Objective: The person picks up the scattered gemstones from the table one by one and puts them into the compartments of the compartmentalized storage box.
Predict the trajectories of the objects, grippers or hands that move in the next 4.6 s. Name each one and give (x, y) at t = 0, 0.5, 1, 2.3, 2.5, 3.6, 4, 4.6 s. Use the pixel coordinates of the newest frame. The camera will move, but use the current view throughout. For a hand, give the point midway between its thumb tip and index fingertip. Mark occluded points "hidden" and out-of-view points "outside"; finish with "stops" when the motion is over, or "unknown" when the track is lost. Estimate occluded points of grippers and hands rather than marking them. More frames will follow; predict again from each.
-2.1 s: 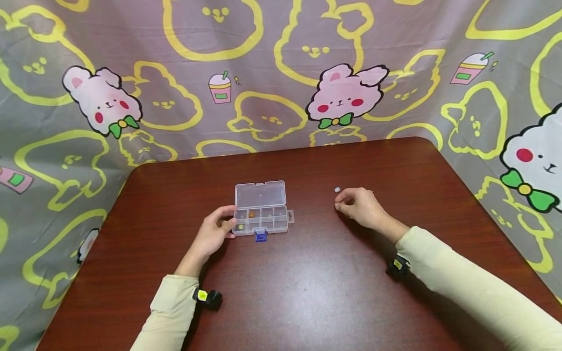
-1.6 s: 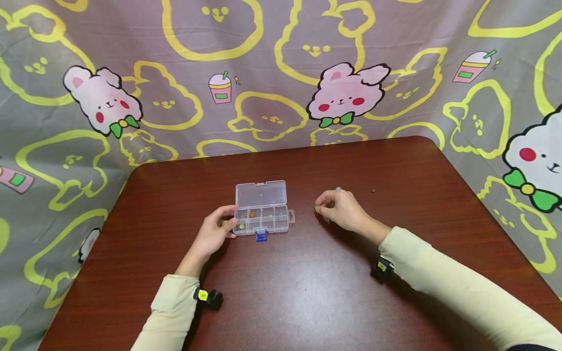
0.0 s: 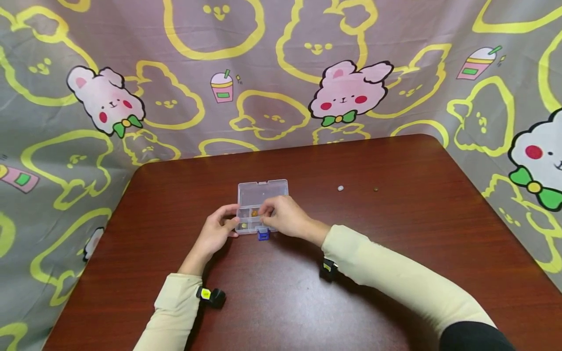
right hand: (260, 219) (252, 221) (254, 221) (306, 210) (319, 211) (370, 199) (379, 194) (377, 189)

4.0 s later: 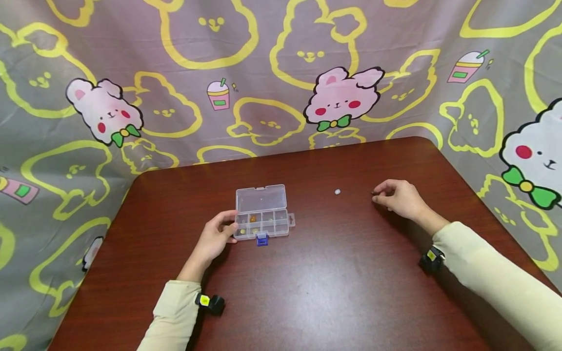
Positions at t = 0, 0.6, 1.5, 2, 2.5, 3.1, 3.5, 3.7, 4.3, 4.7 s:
small amber gemstone: (373, 193) (373, 193) (372, 191) (372, 191) (372, 191) (371, 191) (372, 193) (373, 193) (367, 196) (352, 202)
right hand: (374, 197) (373, 191) (372, 193) (373, 193) (373, 193) (373, 193) (373, 194) (374, 194) (369, 198) (355, 204)

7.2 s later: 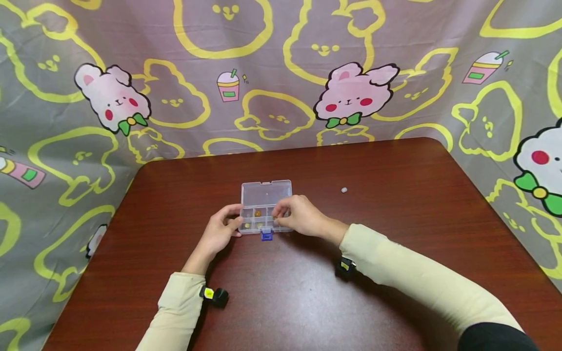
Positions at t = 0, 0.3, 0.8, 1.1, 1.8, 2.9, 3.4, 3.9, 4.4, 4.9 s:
right hand: (274, 221) (272, 222) (270, 221) (270, 222) (273, 219) (312, 210) (331, 208) (340, 200) (344, 192) (344, 190)

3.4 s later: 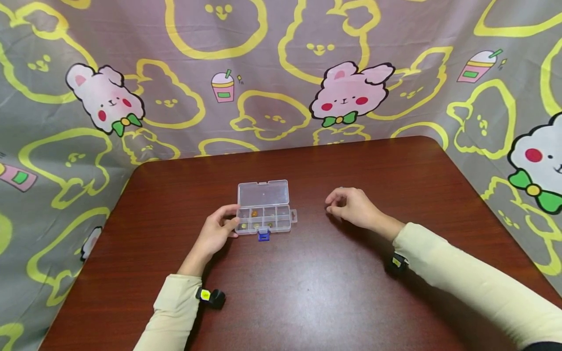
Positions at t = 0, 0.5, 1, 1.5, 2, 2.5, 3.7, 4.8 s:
pale blue-white gemstone: (340, 189) (340, 189) (340, 189) (341, 188) (340, 189) (340, 191) (315, 204) (279, 220)
right hand: (328, 208) (337, 200) (341, 192) (340, 190) (340, 191) (340, 192) (314, 205) (278, 222)

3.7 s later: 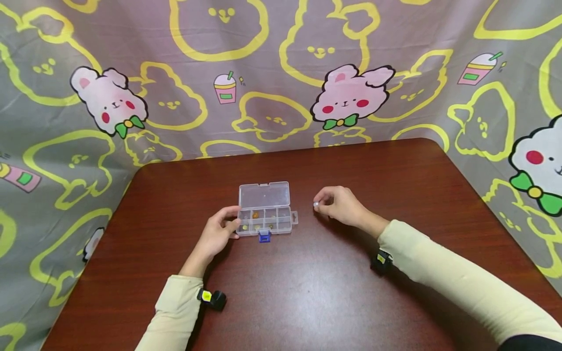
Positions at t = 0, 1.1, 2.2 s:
pale blue-white gemstone: (316, 205) (280, 221) hidden
right hand: (315, 207) (279, 223) (280, 222)

